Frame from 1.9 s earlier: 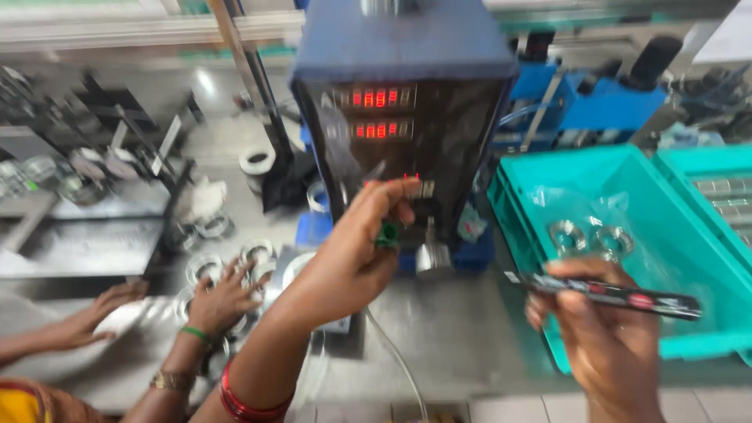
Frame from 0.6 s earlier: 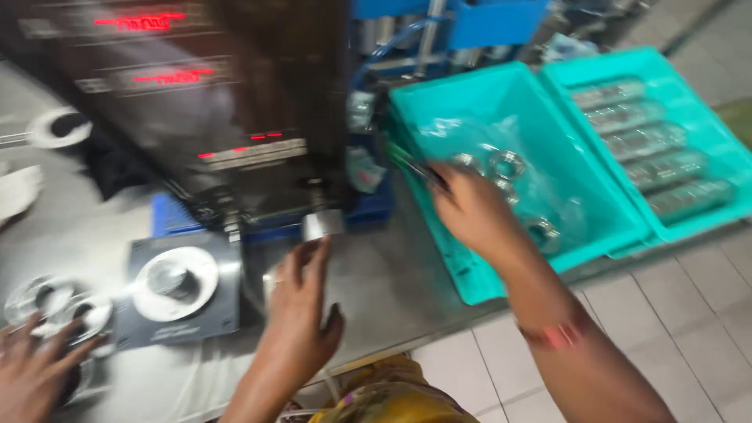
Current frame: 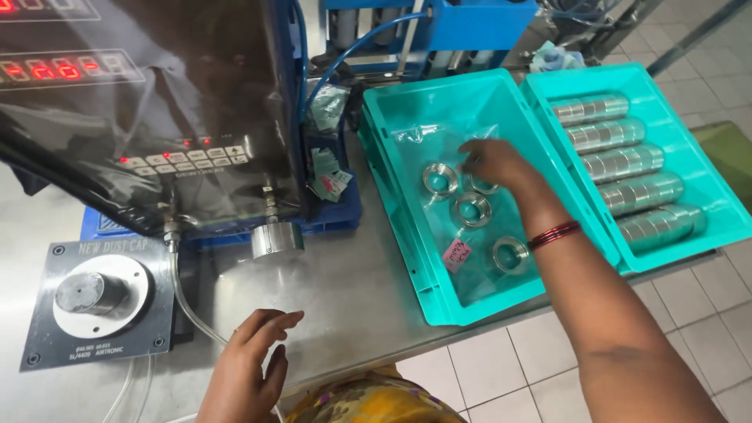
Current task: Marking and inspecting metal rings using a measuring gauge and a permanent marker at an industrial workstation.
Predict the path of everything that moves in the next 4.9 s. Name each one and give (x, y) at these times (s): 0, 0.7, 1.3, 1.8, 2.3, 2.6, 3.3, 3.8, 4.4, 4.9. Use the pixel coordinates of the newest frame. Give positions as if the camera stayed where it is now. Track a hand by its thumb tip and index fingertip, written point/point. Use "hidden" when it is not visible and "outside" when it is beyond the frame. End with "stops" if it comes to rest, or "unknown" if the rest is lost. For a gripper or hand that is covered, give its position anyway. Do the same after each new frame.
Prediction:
shiny metal ring: (439, 180) (379, 277) (221, 348) (283, 274) (294, 257) (294, 258) (299, 254) (244, 265) (306, 241) (310, 243)
left hand: (282, 352)/(301, 309) (238, 362)/(256, 328) (206, 362)/(216, 308) (153, 379)/(168, 344) (129, 393)/(143, 387) (128, 392)/(143, 387) (116, 385)/(125, 379) (115, 382)/(123, 378) (71, 399)/(85, 389) (45, 398)/(57, 389)
right hand: (462, 168)/(462, 147) (399, 311)/(378, 226) (216, 395)/(216, 318) (256, 288)/(306, 269) (266, 273)/(315, 258) (264, 269)/(312, 251) (265, 260)/(309, 249) (214, 278)/(224, 258) (304, 254)/(311, 249) (279, 253)/(307, 244)

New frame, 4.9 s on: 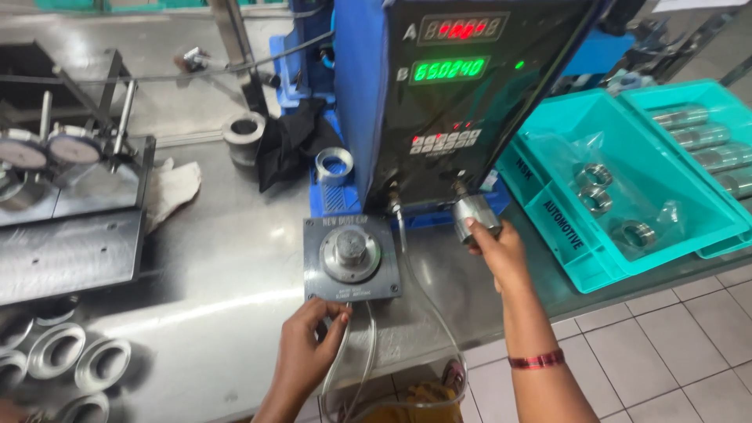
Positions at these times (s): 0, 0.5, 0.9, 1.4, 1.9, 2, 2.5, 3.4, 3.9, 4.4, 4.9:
shiny metal ring: (478, 222) (361, 244) (348, 249) (346, 250) (347, 251) (347, 251) (349, 247) (345, 252) (346, 251) (346, 254) (287, 222)
shiny metal ring: (595, 200) (595, 200) (595, 200) (595, 200) (595, 200) (595, 200) (595, 200) (589, 193) (505, 272) (497, 289) (476, 234)
left hand: (343, 318)/(346, 314) (305, 312)/(307, 309) (292, 315)/(295, 314) (347, 267)/(312, 232) (286, 262)/(271, 236) (247, 266)/(229, 250) (373, 257)/(329, 225) (316, 261)/(302, 253) (352, 276)/(316, 228) (366, 280)/(329, 231) (322, 239)/(283, 214)
right hand: (470, 223)/(477, 222) (342, 270)/(359, 210) (336, 271)/(346, 219) (385, 288)/(389, 234) (657, 222)/(656, 211) (648, 221)/(645, 208) (573, 209)/(587, 172) (583, 190)/(594, 177) (489, 285)/(511, 252) (487, 299)/(506, 267) (454, 246)/(497, 230)

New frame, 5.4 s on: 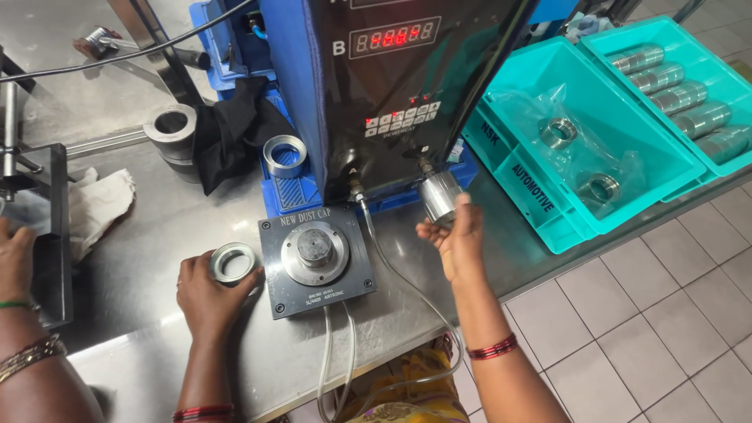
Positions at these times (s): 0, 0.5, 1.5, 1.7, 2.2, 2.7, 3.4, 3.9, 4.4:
shiny metal ring: (233, 264) (234, 248) stops
shiny metal ring: (443, 200) (444, 200) (453, 216) (398, 245) (312, 254) (320, 249) stops
shiny metal ring: (559, 132) (559, 132) (559, 132) (559, 132) (559, 132) (559, 132) (566, 184) (461, 210) (457, 198)
left hand: (259, 272)/(214, 257) (228, 280)/(183, 254) (238, 287)/(224, 266) (229, 297)/(217, 276) (218, 329)/(209, 310) (225, 319)/(210, 309) (252, 297)/(241, 276) (252, 310)/(243, 284) (252, 310)/(242, 285)
right hand: (450, 204)/(459, 199) (462, 200)/(462, 193) (454, 213)/(452, 215) (397, 270)/(396, 220) (316, 288)/(320, 220) (581, 132)/(592, 133) (564, 203)/(572, 159) (435, 222)/(476, 197) (438, 210)/(467, 195)

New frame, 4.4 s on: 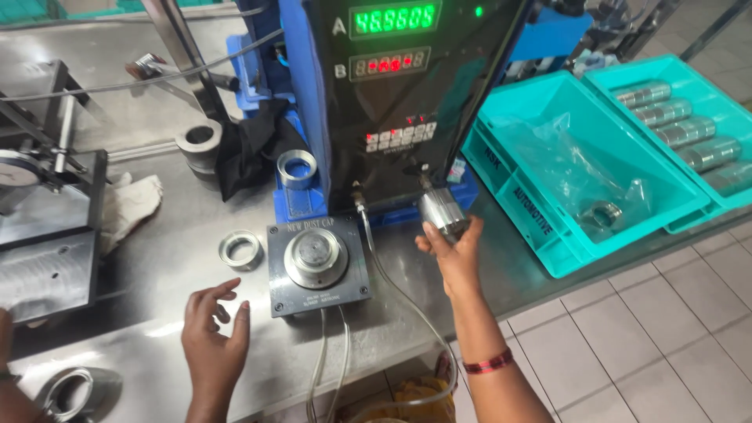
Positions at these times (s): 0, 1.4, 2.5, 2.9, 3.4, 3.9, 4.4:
shiny metal ring: (314, 253) (314, 253) (314, 253) (315, 252) (311, 255) (283, 235) (222, 289)
shiny metal ring: (445, 215) (440, 212) (437, 215) (440, 212) (442, 221) (353, 252) (312, 251)
left hand: (244, 306)/(238, 282) (312, 308)/(311, 281) (280, 299)/(268, 277) (335, 281)/(293, 225) (314, 268)/(272, 226) (292, 253)/(266, 207) (165, 324)/(223, 272)
right hand: (427, 225)/(457, 213) (428, 224)/(458, 201) (425, 227)/(456, 198) (459, 218)/(468, 211) (425, 233)/(463, 209) (346, 281)/(355, 219) (302, 279)/(305, 227)

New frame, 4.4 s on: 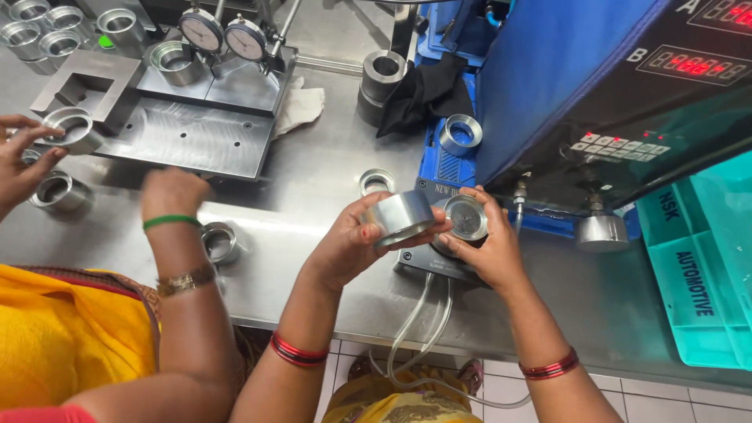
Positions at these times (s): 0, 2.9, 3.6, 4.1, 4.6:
shiny metal ring: (402, 219) (376, 189) stops
shiny metal ring: (464, 219) (338, 172) (342, 166) stops
shiny metal ring: hidden hidden hidden (692, 279) (547, 285)
left hand: (372, 229)/(412, 204) (364, 181)/(327, 144) unknown

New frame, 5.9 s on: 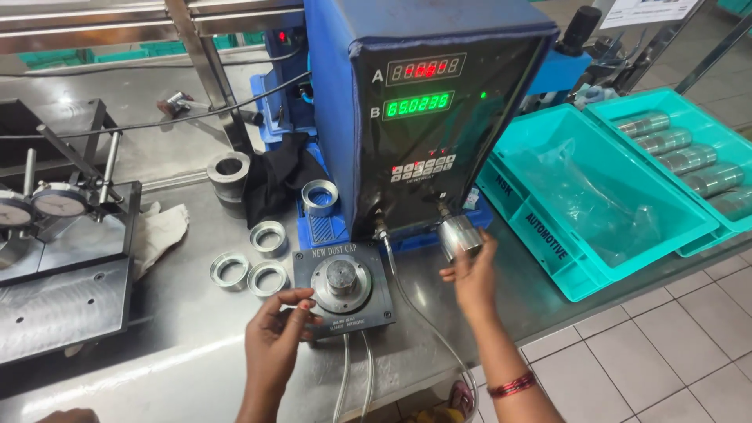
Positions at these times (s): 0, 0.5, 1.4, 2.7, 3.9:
shiny metal ring: (461, 239) (459, 238) (362, 278) (345, 281) (335, 255)
left hand: (308, 305)/(311, 294) (291, 311)/(289, 298) (279, 317)/(273, 307) (378, 296)/(312, 262) (365, 267)/(304, 227)
right hand: (454, 246)/(472, 228) (472, 241)/(481, 234) (354, 304)/(364, 245) (574, 338)/(565, 323) (660, 286)/(664, 279)

